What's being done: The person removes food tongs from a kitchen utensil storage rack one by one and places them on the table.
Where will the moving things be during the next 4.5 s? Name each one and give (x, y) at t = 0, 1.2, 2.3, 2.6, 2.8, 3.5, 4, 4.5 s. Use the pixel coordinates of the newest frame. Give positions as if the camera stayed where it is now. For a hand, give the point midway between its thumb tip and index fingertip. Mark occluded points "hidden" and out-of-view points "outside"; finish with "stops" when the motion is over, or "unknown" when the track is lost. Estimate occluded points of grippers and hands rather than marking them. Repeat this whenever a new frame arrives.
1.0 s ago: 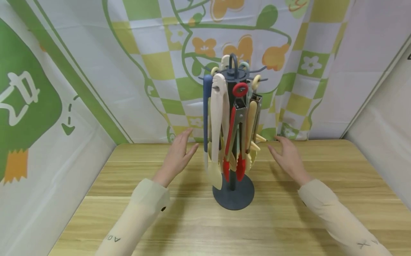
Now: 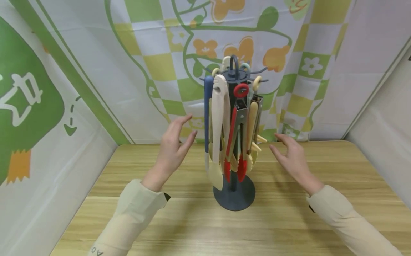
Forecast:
left hand: (189, 123) (192, 107) (207, 92) (209, 91) (211, 90) (216, 91) stops
right hand: (266, 140) (265, 139) (260, 141) (259, 142) (258, 143) (254, 146) (245, 150) (242, 149)

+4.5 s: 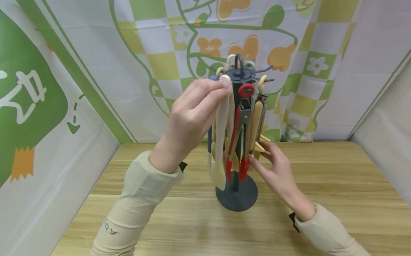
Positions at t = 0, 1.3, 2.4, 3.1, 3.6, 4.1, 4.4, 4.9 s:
yellow-tipped steel tongs: (258, 126) (257, 126) (258, 128) (266, 125) (275, 128) (279, 130) (281, 131) (283, 133)
left hand: (222, 93) (220, 93) (215, 90) stops
right hand: (246, 149) (245, 152) (248, 155) (252, 151) (259, 153) (264, 155) (268, 155) (271, 157)

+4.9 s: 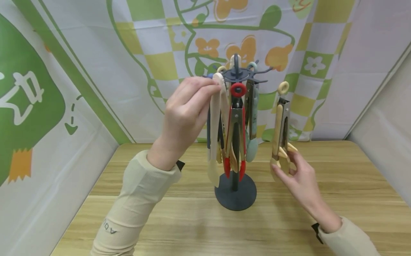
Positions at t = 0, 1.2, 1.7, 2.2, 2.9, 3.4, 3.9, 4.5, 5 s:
yellow-tipped steel tongs: (281, 132) (287, 144) (288, 152) (288, 157) (289, 165) (289, 170) (289, 176) (290, 180) (290, 184)
right hand: (269, 156) (277, 162) (280, 166) (280, 169) (280, 176) (281, 182) (282, 185) (283, 191) (283, 193)

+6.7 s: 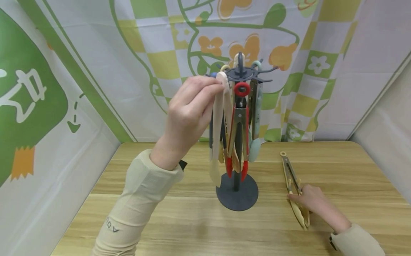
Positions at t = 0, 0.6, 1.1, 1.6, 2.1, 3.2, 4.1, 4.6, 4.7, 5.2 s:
right hand: (286, 196) (287, 194) (278, 172) (268, 158) (263, 152) (250, 151) (232, 151) stops

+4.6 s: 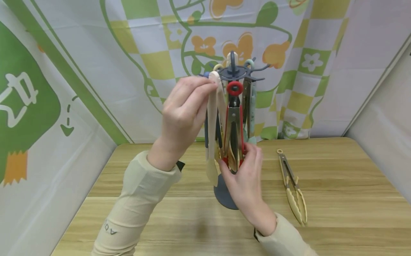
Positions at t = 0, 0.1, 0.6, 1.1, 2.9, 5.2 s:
red-tipped steel tongs: (234, 130) (234, 130) (235, 130) (237, 131) (238, 133) (266, 145)
right hand: (225, 151) (225, 150) (226, 151) (228, 154) (229, 158) (259, 170)

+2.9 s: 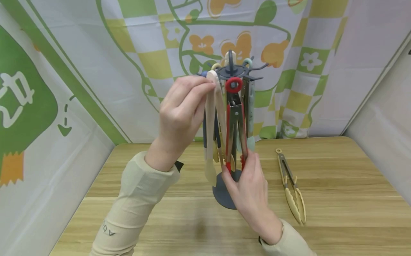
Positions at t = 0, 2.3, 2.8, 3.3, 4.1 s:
red-tipped steel tongs: (236, 133) (265, 145) (272, 146) (281, 144) (292, 148)
right hand: (228, 158) (258, 169) (266, 169) (274, 167) (285, 168)

